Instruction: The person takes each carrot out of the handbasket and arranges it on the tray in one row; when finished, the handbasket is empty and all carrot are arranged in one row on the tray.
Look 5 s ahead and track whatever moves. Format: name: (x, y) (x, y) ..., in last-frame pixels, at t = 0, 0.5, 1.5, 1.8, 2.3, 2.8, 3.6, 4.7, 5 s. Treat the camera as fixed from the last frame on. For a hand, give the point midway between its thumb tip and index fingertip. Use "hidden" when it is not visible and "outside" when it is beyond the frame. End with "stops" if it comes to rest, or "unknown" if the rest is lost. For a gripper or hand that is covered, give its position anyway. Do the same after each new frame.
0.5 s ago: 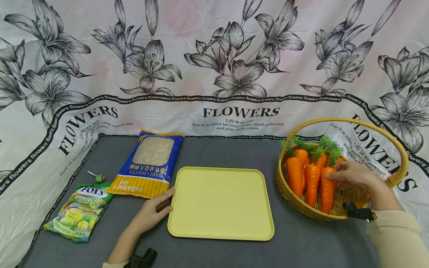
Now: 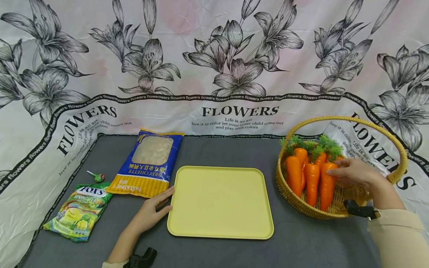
orange carrot with green top: (328, 183) (329, 180) (307, 178) (278, 181) (230, 189) (200, 196) (185, 203) (180, 204) (180, 203)

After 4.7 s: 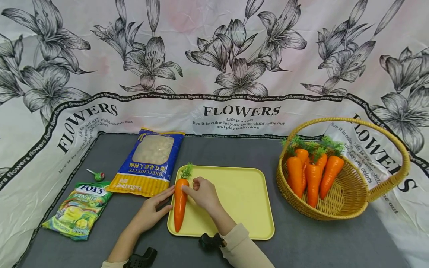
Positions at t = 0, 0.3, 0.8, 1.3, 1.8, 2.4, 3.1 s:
right hand: (191, 183) (198, 178) (213, 170) (245, 164) (298, 153) (343, 147) (345, 155)

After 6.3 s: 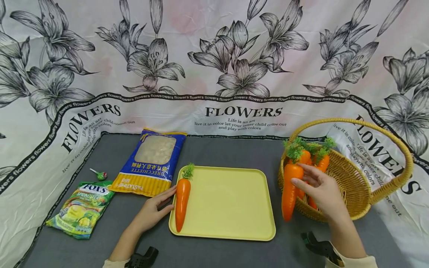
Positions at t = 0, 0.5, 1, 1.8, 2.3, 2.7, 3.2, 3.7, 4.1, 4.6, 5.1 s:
orange carrot with green top: (291, 190) (254, 200) (223, 203) (200, 204) (197, 202) (196, 203) (198, 205) (200, 205) stops
right hand: (298, 171) (258, 180) (227, 184) (206, 184) (202, 183) (201, 183) (203, 183) (207, 184) (215, 184) (232, 177) (275, 164)

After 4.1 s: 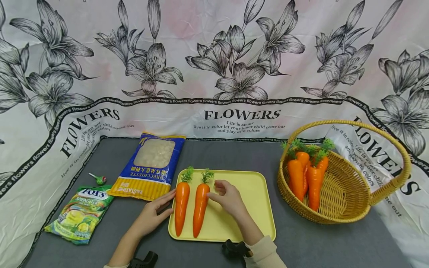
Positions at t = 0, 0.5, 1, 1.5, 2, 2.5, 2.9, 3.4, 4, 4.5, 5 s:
orange carrot with green top: (322, 165) (322, 165) (322, 165) (322, 165) (322, 165) (322, 165) (323, 165) (323, 166) (324, 166) (328, 166) (339, 163)
right hand: (214, 187) (231, 180) (274, 166) (320, 155) (333, 152) (327, 156) (326, 159) (325, 160) (326, 159) (334, 155) (349, 150)

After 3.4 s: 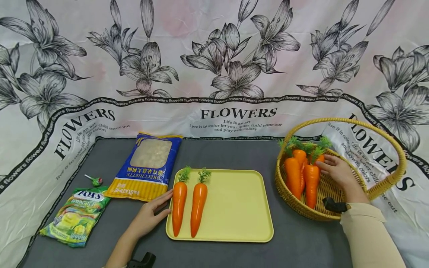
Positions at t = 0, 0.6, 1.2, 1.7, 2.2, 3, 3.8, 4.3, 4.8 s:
orange carrot with green top: (319, 164) (320, 163) (324, 164) (335, 160) (337, 155) (332, 160) (302, 177) (268, 184) (235, 194)
right hand: (321, 157) (322, 156) (330, 152) (345, 148) (348, 144) (343, 148) (312, 162) (278, 167) (241, 174)

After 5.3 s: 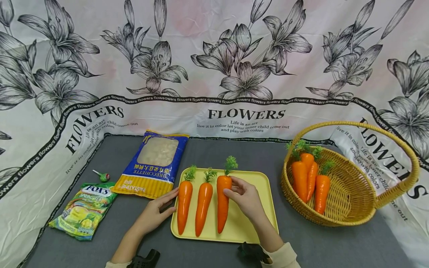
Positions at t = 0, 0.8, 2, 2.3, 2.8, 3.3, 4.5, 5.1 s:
orange carrot with green top: (223, 203) (215, 208) stops
right hand: (228, 182) (221, 189) (221, 190) (225, 188) (237, 179) (261, 169) (329, 161) (330, 170)

